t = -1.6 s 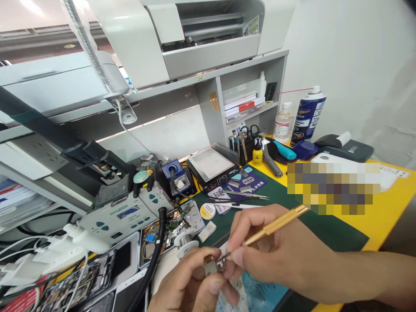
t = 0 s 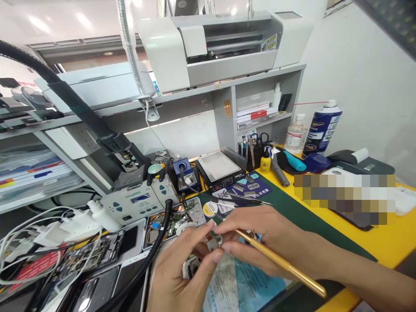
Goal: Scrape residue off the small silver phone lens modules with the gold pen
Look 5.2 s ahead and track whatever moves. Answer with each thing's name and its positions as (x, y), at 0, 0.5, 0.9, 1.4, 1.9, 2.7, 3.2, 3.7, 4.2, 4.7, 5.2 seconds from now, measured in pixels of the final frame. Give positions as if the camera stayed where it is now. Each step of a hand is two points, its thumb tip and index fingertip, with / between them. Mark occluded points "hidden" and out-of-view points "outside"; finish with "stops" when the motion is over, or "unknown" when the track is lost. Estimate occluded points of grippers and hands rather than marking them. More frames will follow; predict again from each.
gold pen-shaped scraper: (276, 259) (275, 255) (269, 254) (283, 211) (263, 212) (265, 225) (267, 227) (265, 224) (273, 231) stops
small silver phone lens module: (214, 243) (217, 244) (218, 246) (216, 238) (221, 251) (224, 256) (224, 258) (228, 256) stops
left hand: (215, 251)/(216, 224) (217, 254)/(219, 221) (217, 253)/(224, 232) (217, 247)/(221, 229) (216, 260)/(220, 236) (221, 264)/(224, 241) (221, 264)/(224, 241) (223, 262)/(226, 245) (222, 263)/(226, 242) (222, 261)/(226, 244) (222, 260)/(224, 244)
right hand: (229, 248)/(215, 236) (231, 252)/(219, 244) (233, 250)/(219, 247) (239, 219)/(230, 222) (239, 235)/(236, 245) (241, 245)/(236, 250) (240, 248)/(233, 253) (239, 246)/(236, 250) (245, 249)/(238, 250) (244, 253)/(237, 253) (240, 251)/(235, 254)

